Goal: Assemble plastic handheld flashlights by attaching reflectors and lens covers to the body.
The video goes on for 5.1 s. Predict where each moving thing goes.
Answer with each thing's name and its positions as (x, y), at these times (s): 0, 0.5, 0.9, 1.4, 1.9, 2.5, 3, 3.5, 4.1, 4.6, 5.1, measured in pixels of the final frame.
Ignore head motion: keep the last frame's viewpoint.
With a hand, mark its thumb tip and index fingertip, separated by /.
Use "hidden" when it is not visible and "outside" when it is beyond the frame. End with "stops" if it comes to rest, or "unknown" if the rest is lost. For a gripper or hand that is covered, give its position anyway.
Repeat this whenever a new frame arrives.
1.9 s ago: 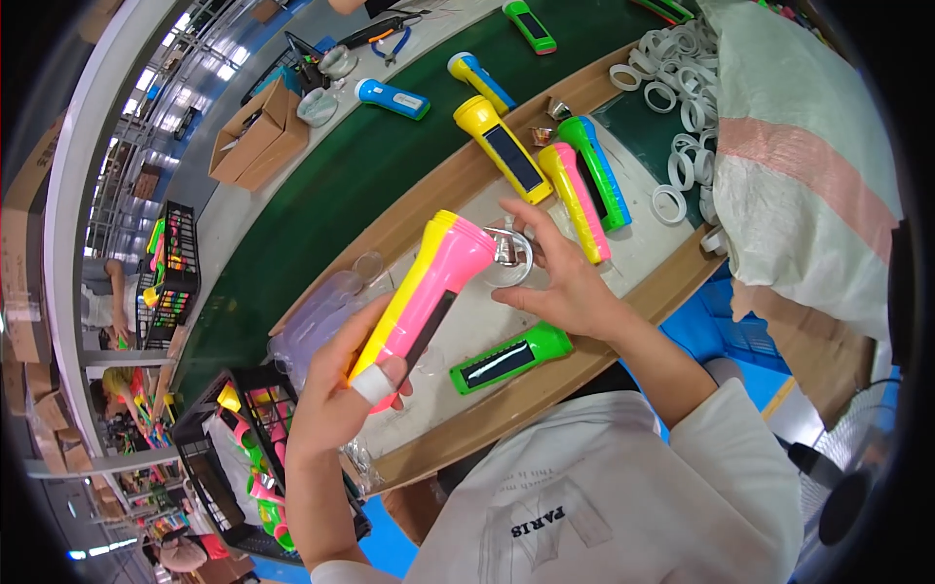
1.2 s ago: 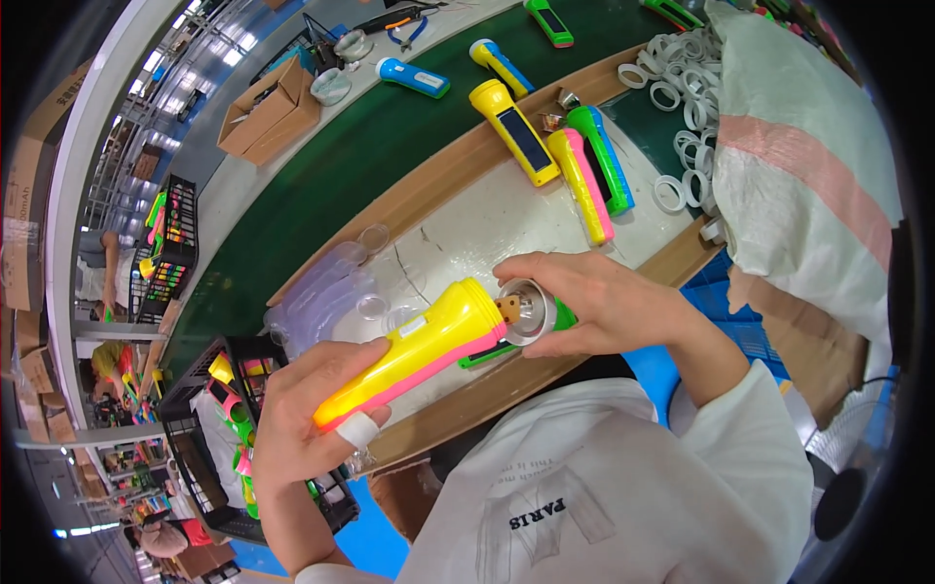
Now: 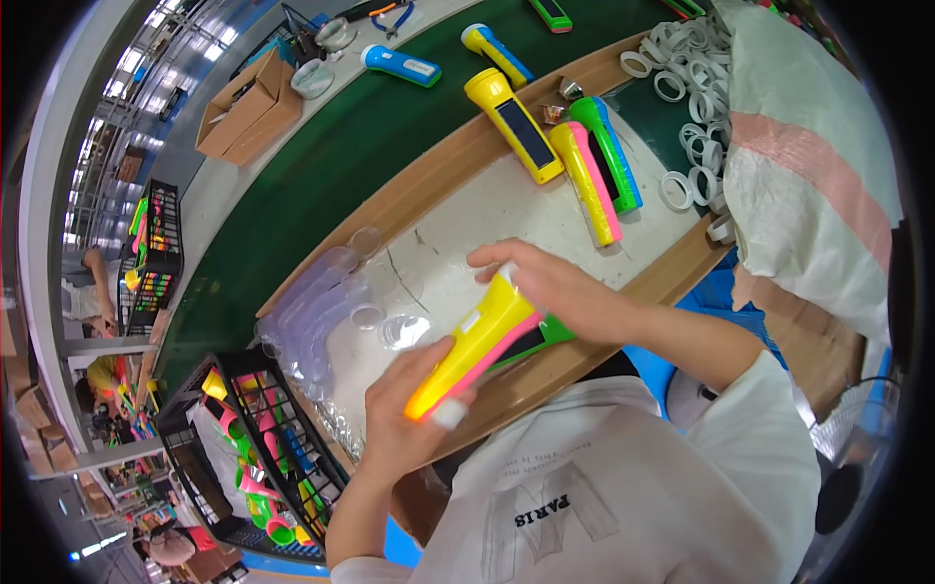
pink and yellow flashlight: (473, 345) (495, 333) (495, 306) (436, 74) stops
pink and yellow flashlight: (514, 126) (514, 126) (514, 126) (514, 126) (514, 126) (494, 135) (443, 352) (483, 470) (511, 309) (520, 332) (527, 290)
white lens ring: (508, 273) (516, 262) (500, 246) (388, 78) stops
white lens ring: (675, 190) (675, 190) (675, 190) (672, 187) (513, 260) (598, 219) (496, 262) (551, 467) hidden hidden (563, 259)
clear lens disc: hidden hidden hidden hidden (509, 261) (589, 223) (495, 260) hidden hidden hidden hidden
left hand: (471, 394)/(464, 345) (464, 371)/(487, 333) (519, 351)/(492, 319) (399, 305)/(410, 264) (509, 285)/(492, 247) (493, 164)/(468, 130) (412, 402)/(410, 329) (469, 486)/(483, 417) (464, 359)/(484, 304) (499, 367)/(497, 302) (467, 348)/(503, 291)
right hand: (517, 283)/(491, 284) (555, 234)/(498, 221) (488, 252)/(484, 225) (665, 208)/(676, 200) (518, 292)/(511, 211) (580, 259)/(593, 187) (510, 299)/(490, 234) (553, 465)/(499, 439) (521, 229)/(494, 259) (530, 244)/(511, 271) (528, 236)/(512, 263)

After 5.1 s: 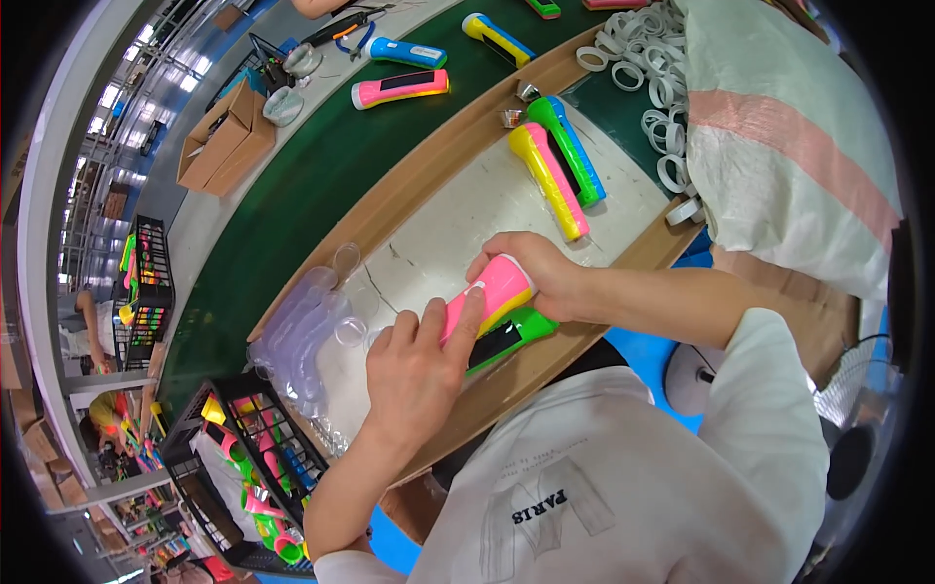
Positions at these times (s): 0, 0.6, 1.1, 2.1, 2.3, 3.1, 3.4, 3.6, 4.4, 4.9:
pink and yellow flashlight: (486, 299) (477, 392) (437, 322) (474, 293) (331, 190) (381, 142) stops
green and pink flashlight: (507, 337) (507, 337) (507, 337) (507, 337) (507, 337) (507, 337) (507, 337) (507, 337) (415, 356) (452, 335)
white lens ring: (519, 266) (479, 253) (440, 240) (482, 237) (318, 139) (347, 131) stops
white lens ring: hidden hidden hidden hidden hidden (676, 182) (548, 242) (492, 282) (511, 267) (509, 295)
clear lens disc: hidden hidden hidden hidden hidden (365, 281) (397, 278) (491, 281) (510, 267) hidden
left hand: (443, 360)/(468, 302) (467, 417)/(480, 345) (418, 338)/(453, 314) (486, 338)/(442, 293) (367, 228)/(333, 211) (356, 308)/(367, 280) (410, 286)/(404, 271) (471, 289)/(463, 278) (411, 405)/(379, 360) (433, 381)/(404, 332)
right hand: (488, 247)/(476, 275) (502, 320)/(468, 312) (474, 212)/(440, 229) (523, 248)/(525, 207) (649, 209)/(666, 193) (685, 216)/(684, 210) (570, 227)/(558, 255) (523, 241)/(514, 279) (533, 236)/(519, 264) (509, 259)/(471, 263)

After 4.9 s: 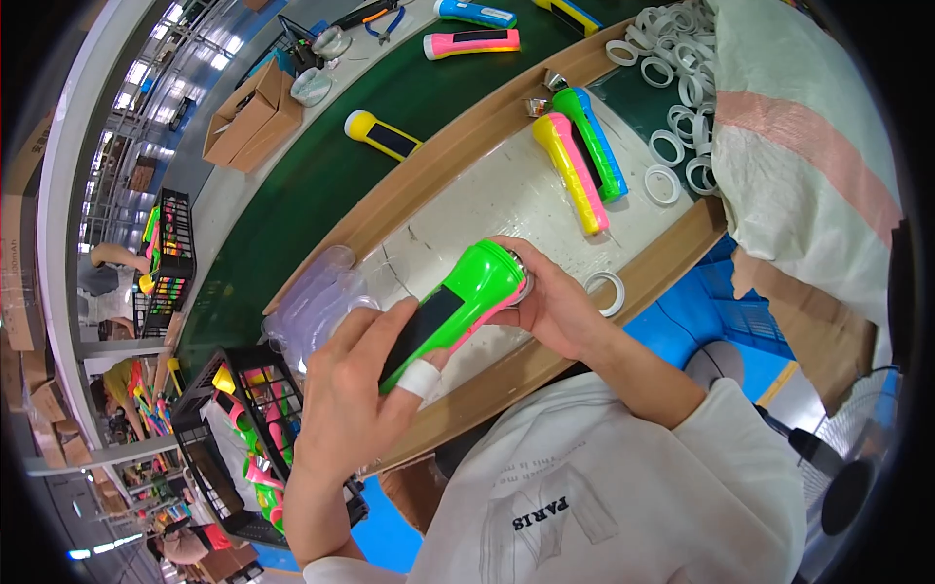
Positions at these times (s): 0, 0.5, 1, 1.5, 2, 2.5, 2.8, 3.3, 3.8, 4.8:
green and pink flashlight: (454, 312) (494, 308) (485, 354) (453, 338) (485, 341) (411, 291) (402, 107) stops
pink and yellow flashlight: (570, 172) (570, 172) (570, 172) (570, 172) (570, 172) (570, 172) (570, 172) (570, 172) (570, 172) (465, 332)
white lens ring: (519, 277) (531, 254) (533, 330) (491, 300) (520, 297) (417, 218) (336, 120) stops
white lens ring: (602, 293) (602, 293) (602, 293) (602, 293) (602, 293) (602, 293) (593, 296) (492, 288) (582, 246) (518, 267)
clear lens disc: hidden hidden hidden hidden hidden hidden hidden (387, 269) (576, 252) (516, 266)
left hand: (433, 358)/(408, 307) (454, 378)/(437, 324) (465, 386)/(454, 353) (456, 389)/(445, 350) (488, 381)/(474, 340) (389, 293)/(431, 287) (364, 236)/(349, 214) (416, 291)/(379, 248) (548, 238)/(541, 192) (413, 409)/(437, 371)
right hand: (522, 242)/(484, 244) (530, 258)/(487, 261) (508, 281)/(473, 292) (484, 266)/(455, 293) (504, 265)/(489, 300) (580, 261)/(586, 248) (586, 328)/(598, 299) (507, 324)/(511, 296) (572, 290)/(582, 220) (523, 305)/(518, 245)

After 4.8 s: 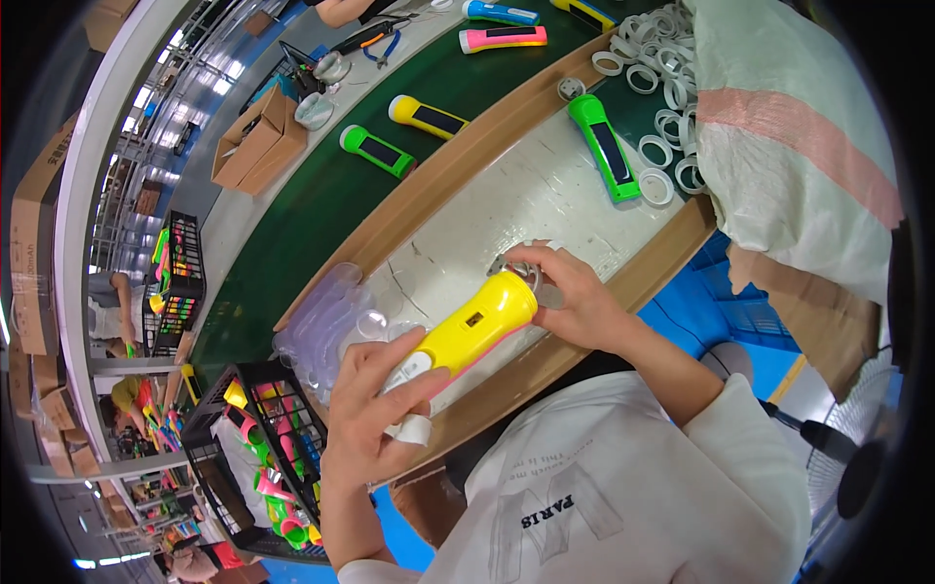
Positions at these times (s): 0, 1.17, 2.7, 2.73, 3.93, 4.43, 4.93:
pink and yellow flashlight: (465, 333) (499, 332) (516, 316) (515, 315) (412, 273) (489, 295) (504, 350)
white lens ring: (514, 273) hidden (542, 275) (541, 273) (415, 207) (490, 230) (491, 291)
left hand: (419, 410)/(440, 372) (466, 406)/(489, 367) (480, 375)/(500, 323) (474, 377)/(495, 328) (386, 301)/(415, 279) (507, 346)/(498, 311) (537, 414)/(528, 365)
right hand: (523, 311)/(514, 253) (507, 293)/(490, 305) (519, 258)/(502, 281) (519, 258)/(501, 279) (610, 177)/(616, 160) (491, 246)/(473, 222) (527, 309)/(525, 289)

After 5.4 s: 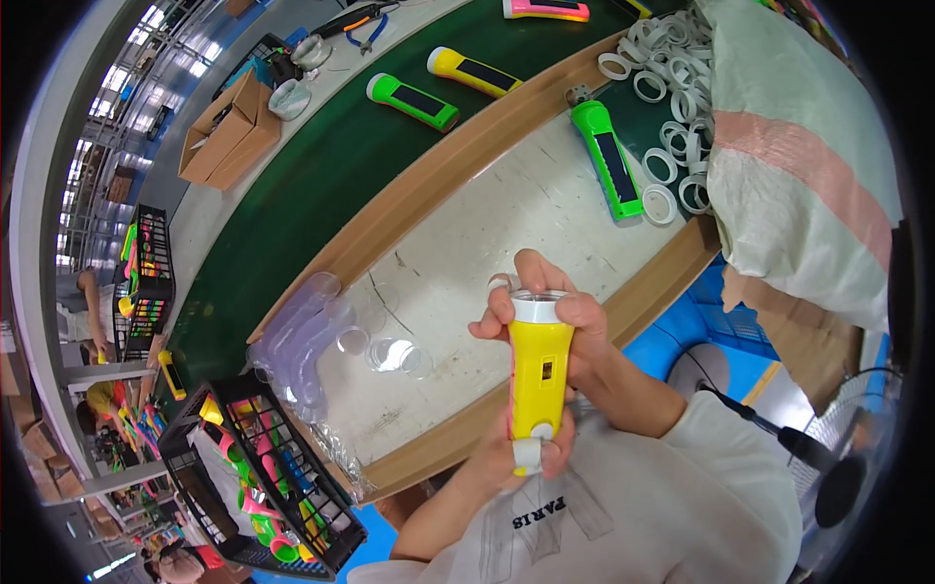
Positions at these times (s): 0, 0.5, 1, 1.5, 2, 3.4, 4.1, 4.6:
pink and yellow flashlight: (539, 380) (494, 311) (443, 112) stops
green and blue flashlight: (606, 159) (606, 159) (606, 159) (606, 159) (606, 159) (479, 364) (477, 480) (496, 334)
white lens ring: (541, 305) (502, 263) (393, 118) stops
white lens ring: (659, 204) (659, 204) (654, 219) (583, 261) (594, 267) (541, 265) (520, 272) (505, 277)
clear lens disc: hidden hidden hidden (389, 325) (594, 267) (541, 265) hidden hidden
left hand: (556, 444)/(556, 388) (510, 359)/(476, 317) (382, 312)/(381, 277) (381, 330)/(389, 306) (559, 226)/(555, 199) (430, 426)/(449, 409) (456, 484)/(462, 421) (470, 392)/(465, 344)
right hand: (553, 311)/(537, 293) (559, 258)/(565, 226) (657, 238)/(666, 229) (581, 293)/(584, 251) (586, 304)/(603, 227) (537, 301)/(549, 227) (535, 490)/(503, 455) (506, 269)/(487, 292)

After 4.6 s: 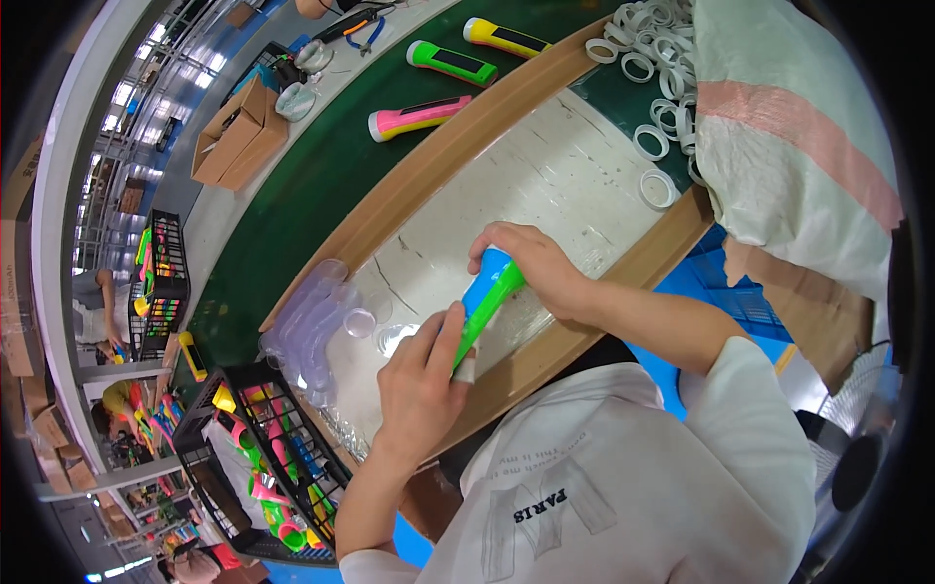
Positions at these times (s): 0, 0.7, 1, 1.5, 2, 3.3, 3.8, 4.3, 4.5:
green and blue flashlight: (484, 302) (515, 311) (530, 308) (528, 288) (324, 171) (430, 211) (427, 233) stops
white lens ring: (492, 251) (514, 239) (531, 254) (535, 239) (311, 120) (437, 166) (426, 230) stops
pile of white rings: (656, 39) (656, 39) (656, 39) (656, 39) (641, 37) (592, 151) stops
left hand: (466, 365)/(457, 316) (535, 364)/(521, 318) (557, 383)/(545, 338) (544, 340)/(518, 310) (341, 193)/(340, 191) (434, 252)/(409, 225) (450, 277)/(406, 268) stops
right hand: (491, 242)/(477, 267) (535, 235)/(503, 221) (542, 258)/(524, 248) (536, 235)/(526, 222) (638, 26)/(655, 5) (590, 32)/(592, 19) (633, 20)/outside (626, 14)/(622, 5) (629, 12)/(624, 7)

